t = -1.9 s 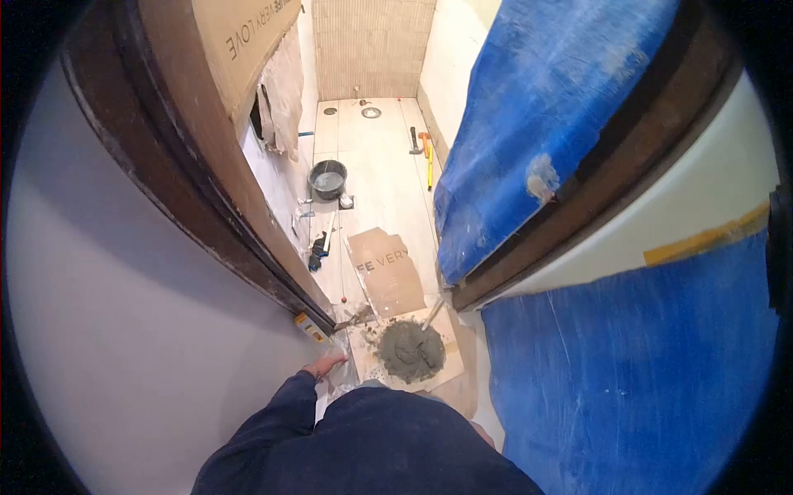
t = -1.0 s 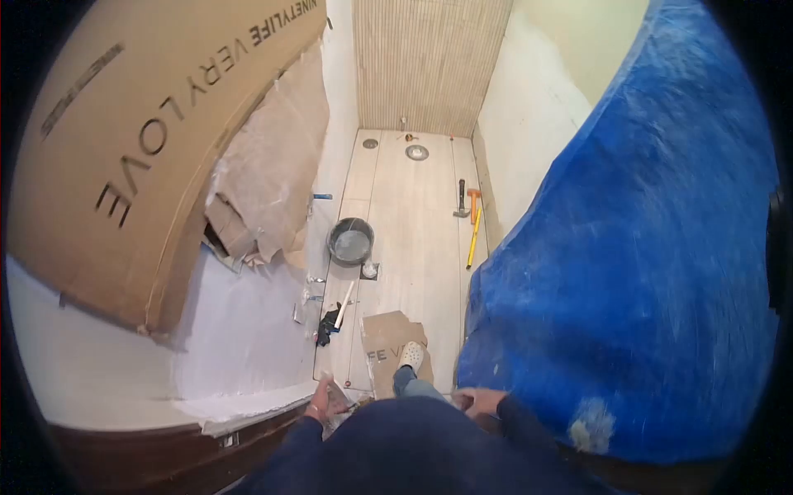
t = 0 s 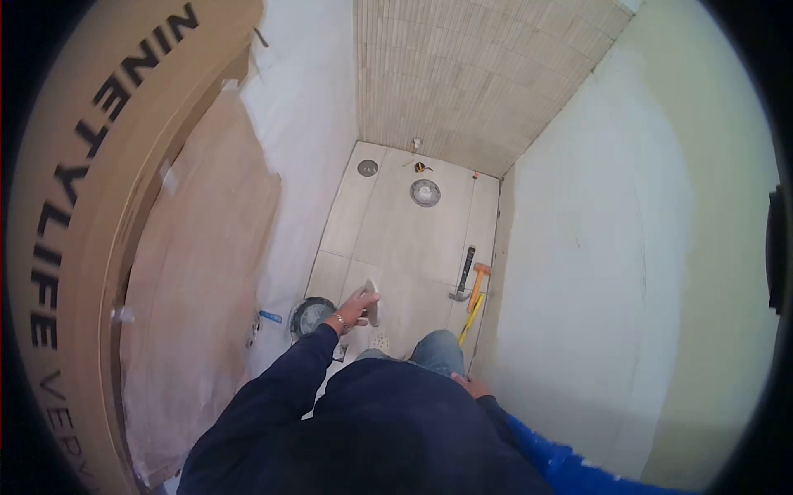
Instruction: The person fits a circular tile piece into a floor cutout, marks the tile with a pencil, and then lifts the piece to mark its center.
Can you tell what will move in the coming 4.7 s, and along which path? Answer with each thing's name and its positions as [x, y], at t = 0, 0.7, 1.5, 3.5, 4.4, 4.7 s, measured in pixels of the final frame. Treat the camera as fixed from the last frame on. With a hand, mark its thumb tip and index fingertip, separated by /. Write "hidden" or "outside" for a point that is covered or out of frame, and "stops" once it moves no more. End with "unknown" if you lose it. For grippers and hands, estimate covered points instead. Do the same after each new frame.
circular beige tile piece: [372, 303] [382, 192] [364, 163] stops
left hand: [375, 296]/[368, 292] [381, 176]/[368, 192] [369, 169]/[357, 160] [375, 169]/[365, 158] stops
right hand: [452, 375]/[463, 385] [479, 200]/[489, 207] [458, 79]/[460, 69] [487, 74]/[477, 69] [496, 74]/[486, 70] [485, 75]/[487, 66]

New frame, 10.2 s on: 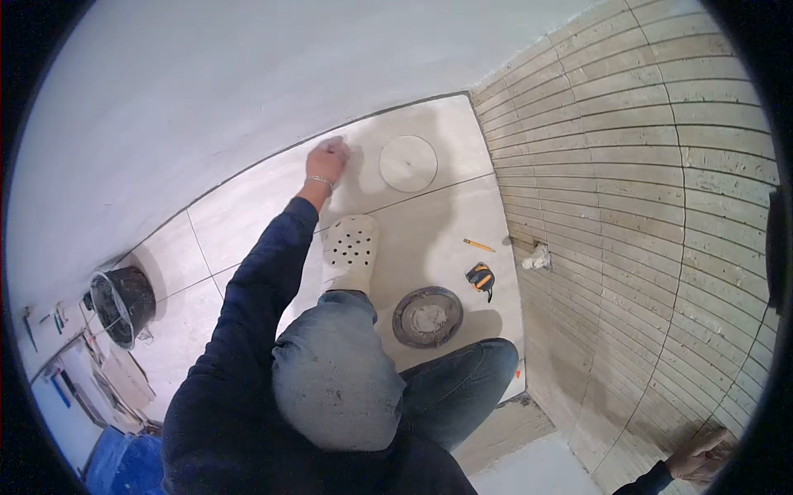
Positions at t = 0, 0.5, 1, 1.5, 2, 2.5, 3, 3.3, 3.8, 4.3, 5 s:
left hand: [342, 147]/[338, 140] [397, 182]/[384, 148] [378, 190]/[373, 168] [380, 195]/[375, 167] [375, 182]/[370, 165] [384, 181]/[375, 165] [385, 183]/[378, 166] [382, 185]/[378, 165] [462, 247]/[467, 232] [445, 200]/[446, 168] [393, 185]/[388, 140]

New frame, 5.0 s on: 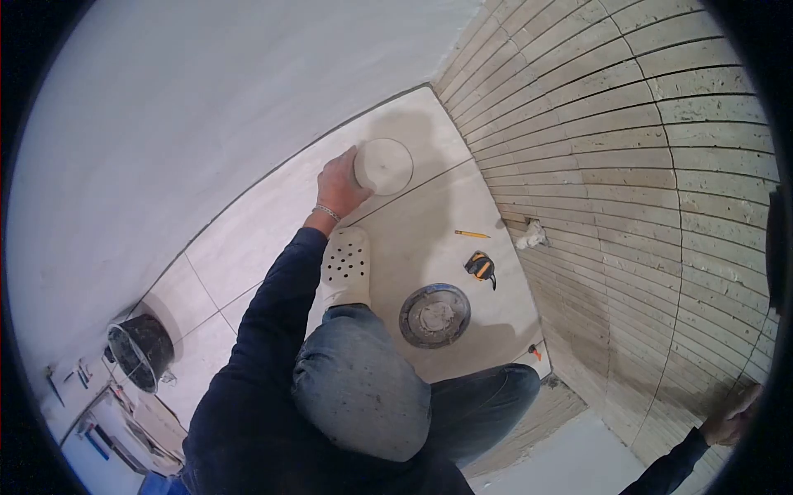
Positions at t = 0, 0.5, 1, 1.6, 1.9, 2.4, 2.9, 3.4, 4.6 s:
left hand: [370, 191]/[355, 148] [368, 191]/[353, 149] [381, 199]/[384, 145] [397, 192]/[375, 146] [400, 192]/[375, 148] [404, 191]/[373, 151] [391, 197]/[377, 144] stops

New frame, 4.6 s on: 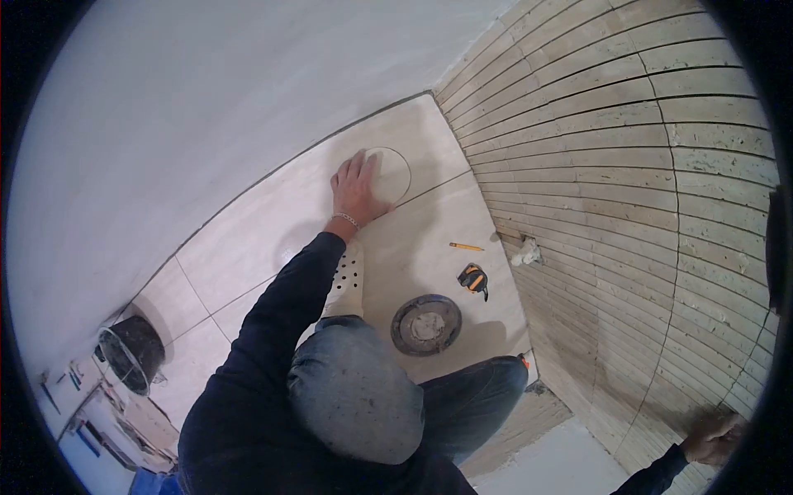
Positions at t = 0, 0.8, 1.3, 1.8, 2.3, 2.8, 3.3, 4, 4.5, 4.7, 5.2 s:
yellow pencil: [467, 246] [467, 246] [467, 246] [467, 246] [467, 246] [463, 246] [444, 196] [420, 174] [416, 175] [417, 174] [424, 171]
left hand: [389, 207]/[376, 154] [327, 202]/[294, 169] [381, 209]/[368, 152] [381, 207]/[364, 155] [387, 215]/[366, 167] [393, 284]/[392, 277] [392, 282]/[388, 278] stops

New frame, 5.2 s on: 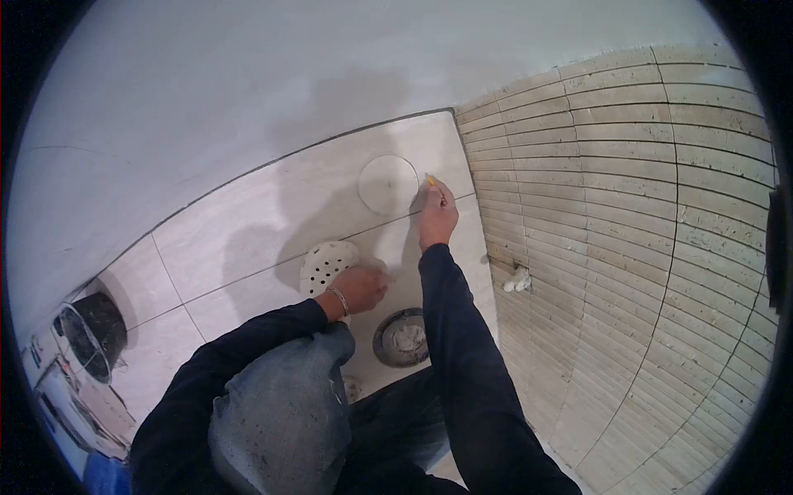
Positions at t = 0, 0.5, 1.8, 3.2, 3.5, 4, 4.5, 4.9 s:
yellow pencil: [435, 188] [417, 174] [393, 169] [438, 243] [426, 256] [415, 237] [406, 234] [405, 233]
left hand: [383, 289]/[381, 286] [381, 288]/[382, 283] [384, 288]/[384, 281] [384, 288]/[379, 286] [388, 287]/[385, 285] [383, 290]/[383, 285] [264, 347]/[233, 329] outside/[437, 470]
right hand: [432, 187]/[432, 182] [414, 172]/[411, 167] [391, 169]/[388, 166] [436, 241]/[435, 235] [429, 255]/[426, 247] [419, 240]/[419, 229] [408, 238]/[409, 224] [407, 236]/[409, 224]

